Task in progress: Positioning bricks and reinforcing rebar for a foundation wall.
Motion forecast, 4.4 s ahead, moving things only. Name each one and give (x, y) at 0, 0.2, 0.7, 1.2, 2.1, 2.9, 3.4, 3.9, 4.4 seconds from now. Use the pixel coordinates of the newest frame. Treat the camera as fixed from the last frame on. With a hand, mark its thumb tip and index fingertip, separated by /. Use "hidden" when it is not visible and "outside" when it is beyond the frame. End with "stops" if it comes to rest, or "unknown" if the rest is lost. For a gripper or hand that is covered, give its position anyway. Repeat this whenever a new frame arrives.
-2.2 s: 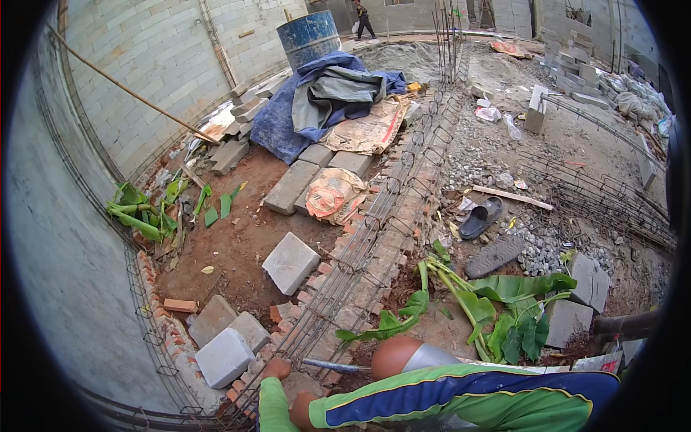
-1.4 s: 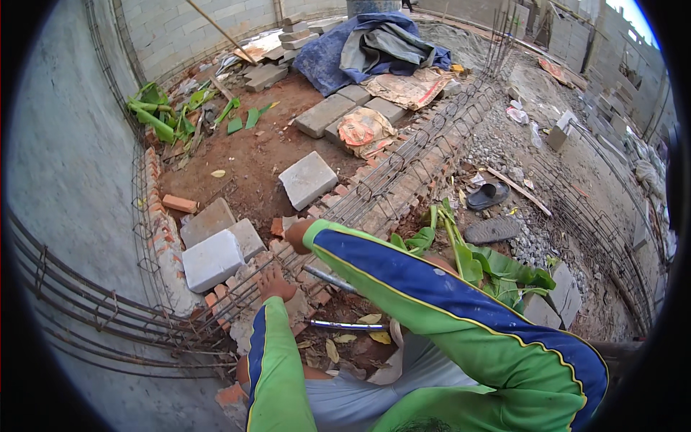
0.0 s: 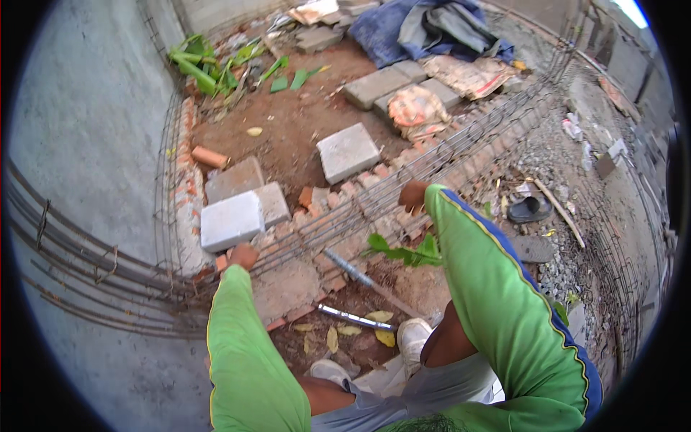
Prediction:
long rebar cage with stirrups: (416, 178) (450, 166) (442, 157) (436, 156) (455, 153) (456, 156) (445, 158) (435, 152) (452, 151)
left hand: (254, 256)/(254, 254) (261, 252)/(256, 252) (244, 262)/(244, 254) (245, 270)/(245, 265) (240, 263)/(245, 256) (240, 262)/(242, 260) (236, 269)/(239, 263) (240, 253)/(242, 249) (244, 255)/(239, 255)
right hand: (411, 213)/(408, 208) (435, 215)/(436, 207) (430, 210)/(429, 201) (423, 200)/(423, 199) (450, 204)/(447, 199) (463, 211)/(452, 203) (438, 205)/(447, 208) (454, 202)/(456, 199) (453, 208)/(451, 202)

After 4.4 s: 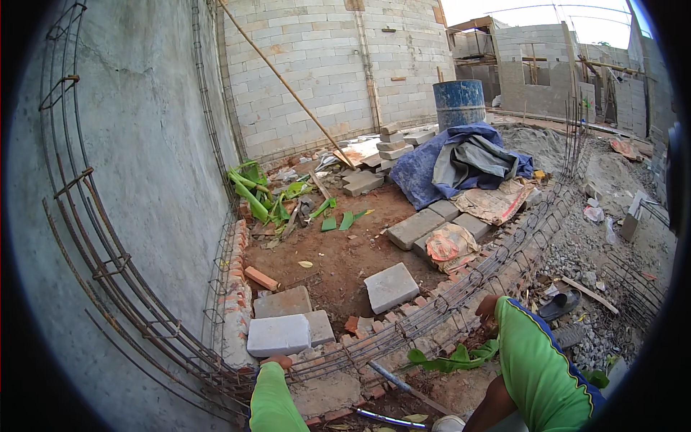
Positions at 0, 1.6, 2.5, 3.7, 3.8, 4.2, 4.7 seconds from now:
long rebar cage with stirrups: (482, 275) (479, 280) (475, 287) (469, 285) (481, 282) stops
right hand: (486, 324)/(484, 319) (490, 324)/(490, 317) (487, 321)/(488, 319) (483, 324)/(485, 316) (491, 321)/(493, 313) (504, 318)/(489, 317) (498, 315)/(484, 321)

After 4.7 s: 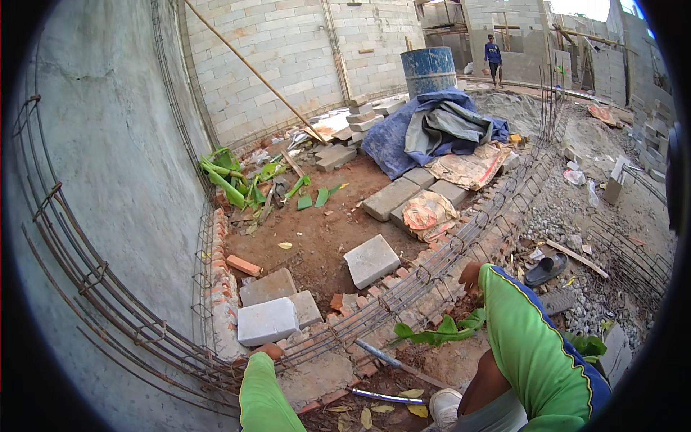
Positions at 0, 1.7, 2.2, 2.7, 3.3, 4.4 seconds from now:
right hand: (481, 279)/(468, 286) (480, 285)/(471, 282) (465, 289)/(469, 287) (482, 281)/(479, 279) (486, 286)/(461, 282) (386, 314)/(388, 314)

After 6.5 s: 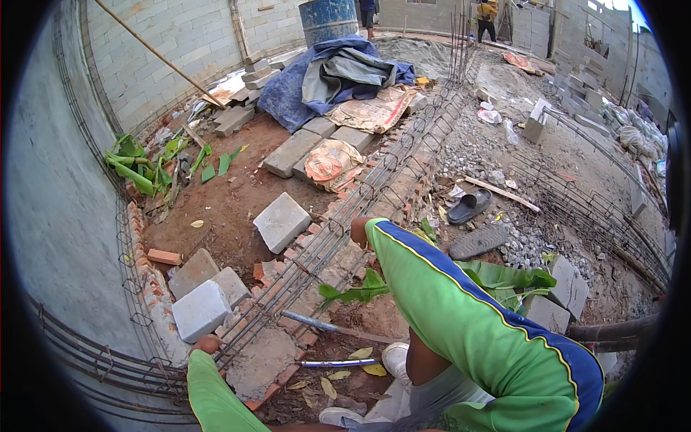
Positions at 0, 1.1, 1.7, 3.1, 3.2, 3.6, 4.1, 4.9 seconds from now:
long rebar cage with stirrups: (361, 200) (401, 171) (377, 186) (370, 188) (372, 188) (372, 188) (371, 188) (379, 184)
left hand: (219, 345)/(220, 346) (231, 317)/(231, 319) (218, 341)/(217, 343) stops
right hand: (376, 239)/(368, 242) (397, 224)/(398, 218) (365, 246)/(368, 237) stops

